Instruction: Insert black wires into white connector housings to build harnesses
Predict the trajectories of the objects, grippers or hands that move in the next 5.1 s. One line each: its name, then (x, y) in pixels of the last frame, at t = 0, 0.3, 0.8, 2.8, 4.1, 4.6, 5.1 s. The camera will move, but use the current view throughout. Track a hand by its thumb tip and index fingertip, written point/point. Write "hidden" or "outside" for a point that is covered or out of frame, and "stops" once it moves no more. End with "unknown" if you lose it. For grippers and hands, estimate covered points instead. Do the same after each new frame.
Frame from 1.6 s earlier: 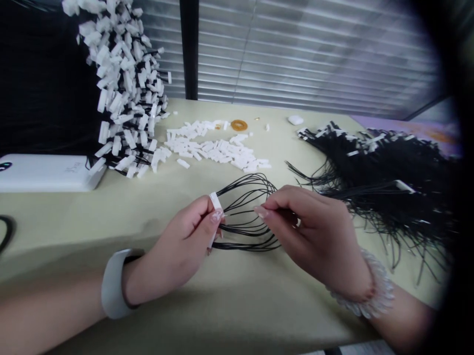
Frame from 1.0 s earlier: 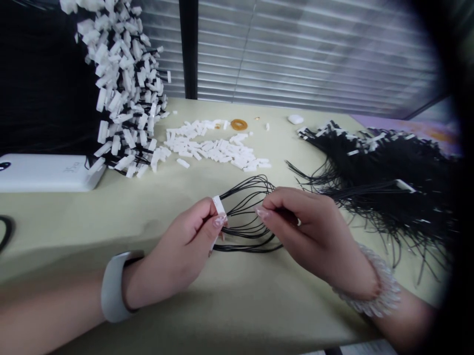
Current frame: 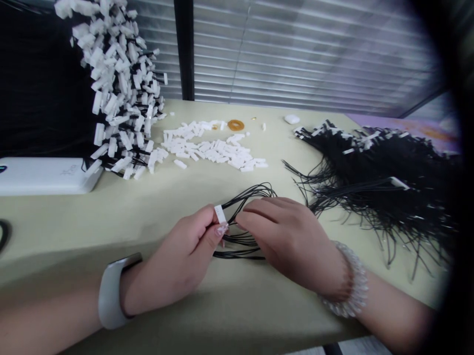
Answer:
black wire harness with two white connectors: (238, 217) (237, 216) (229, 192) (235, 197) (243, 220) (239, 231) (237, 238)
left hand: (223, 222)/(219, 240) (221, 218)/(219, 235) (196, 191)/(199, 201) (203, 199)/(208, 209) (217, 212)/(220, 231) (223, 218)/(220, 239) (226, 223)/(224, 244)
right hand: (248, 225)/(242, 231) (244, 223)/(240, 224) (277, 200)/(298, 213) unknown

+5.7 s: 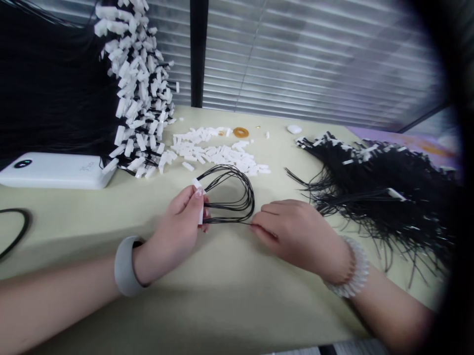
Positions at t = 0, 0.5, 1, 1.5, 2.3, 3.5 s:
black wire harness with two white connectors: (230, 197) (234, 197) (246, 213) (245, 221) (249, 219) (248, 232)
left hand: (206, 190)/(207, 202) (210, 193)/(211, 207) (220, 207)/(220, 220) (229, 218)/(225, 236) (232, 222)/(224, 242) (237, 238)/(231, 255)

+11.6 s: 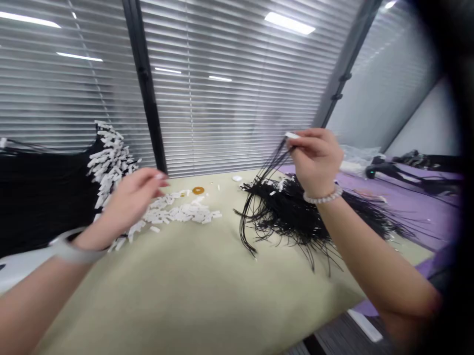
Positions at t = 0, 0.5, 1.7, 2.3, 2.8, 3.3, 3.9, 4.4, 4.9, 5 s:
black wire bundle with white connector: (256, 185) (203, 265) (239, 241) (259, 257) (261, 259) (240, 268) (239, 266) (228, 266) (236, 258) (238, 259)
small white connector housing: hidden hidden hidden (207, 246) (202, 259) (201, 259) (196, 251) (179, 256) stops
left hand: (177, 176)/(182, 177) (196, 175)/(193, 184) (192, 252)/(191, 246) (206, 269)/(200, 276) (206, 273)/(200, 279) (197, 264)/(194, 278) (196, 258)/(191, 275) (180, 261)/(181, 279) stops
right hand: (292, 151)/(285, 146) (193, 187)/(203, 161) (204, 222)/(208, 220) (202, 253)/(204, 247) (198, 267)/(201, 262) (206, 254)/(211, 269) (208, 258)/(216, 268) (218, 243)/(218, 244) (239, 205)/(236, 198) (240, 204)/(238, 195)

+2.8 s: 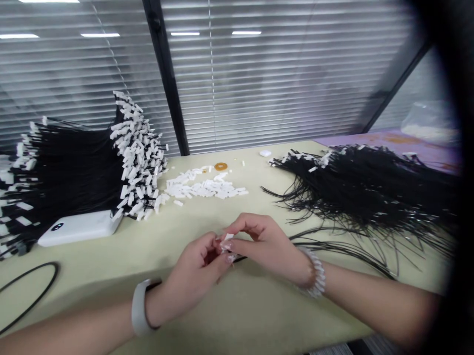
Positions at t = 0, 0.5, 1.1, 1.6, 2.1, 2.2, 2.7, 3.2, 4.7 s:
black wire bundle with white connector: (304, 245) (274, 251) (272, 249) (258, 247) (271, 241) (272, 241) (268, 241) (249, 249) (261, 247)
small white connector housing: (228, 238) (227, 237) (221, 228) (202, 231) (202, 231) (202, 231) (199, 230) (203, 233) (196, 232)
left hand: (233, 253)/(226, 257) (223, 241)/(218, 255) (221, 235)/(216, 252) (204, 237)/(205, 254) (205, 240)/(204, 254) (205, 240)/(205, 252) (200, 237)/(201, 248) (203, 242)/(200, 256) (202, 239)/(205, 250)
right hand: (224, 246)/(227, 240) (233, 233)/(237, 248) (235, 237)/(243, 247) (246, 221)/(245, 223) (275, 178)/(270, 170) (276, 177)/(274, 166) (282, 173)/(276, 174) (237, 225)/(236, 229) (244, 210)/(245, 202)

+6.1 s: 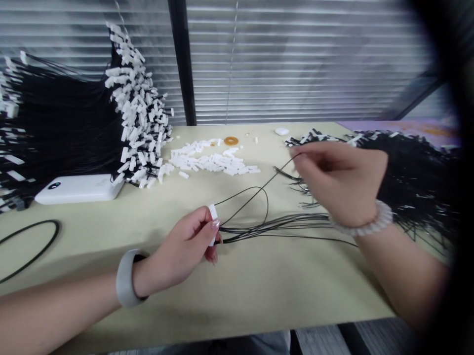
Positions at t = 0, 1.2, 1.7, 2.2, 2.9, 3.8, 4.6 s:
black wire bundle with white connector: (289, 223) (263, 245) (262, 253) (253, 263) (251, 287) (280, 230) (277, 231)
small white connector housing: (213, 212) (219, 224) (223, 231) (225, 234) (222, 233) (206, 202) (209, 204)
left hand: (218, 221)/(216, 235) (225, 233)/(221, 248) (227, 240)/(223, 255) (228, 243)/(224, 256) (227, 245)/(225, 258) (212, 207)/(214, 220) (215, 211)/(214, 225)
right hand: (302, 158)/(294, 151) (248, 218)/(246, 221) (248, 222)/(243, 228) (249, 246)/(246, 246) (242, 262)/(241, 253) (270, 199)/(292, 214) (265, 192)/(258, 192)

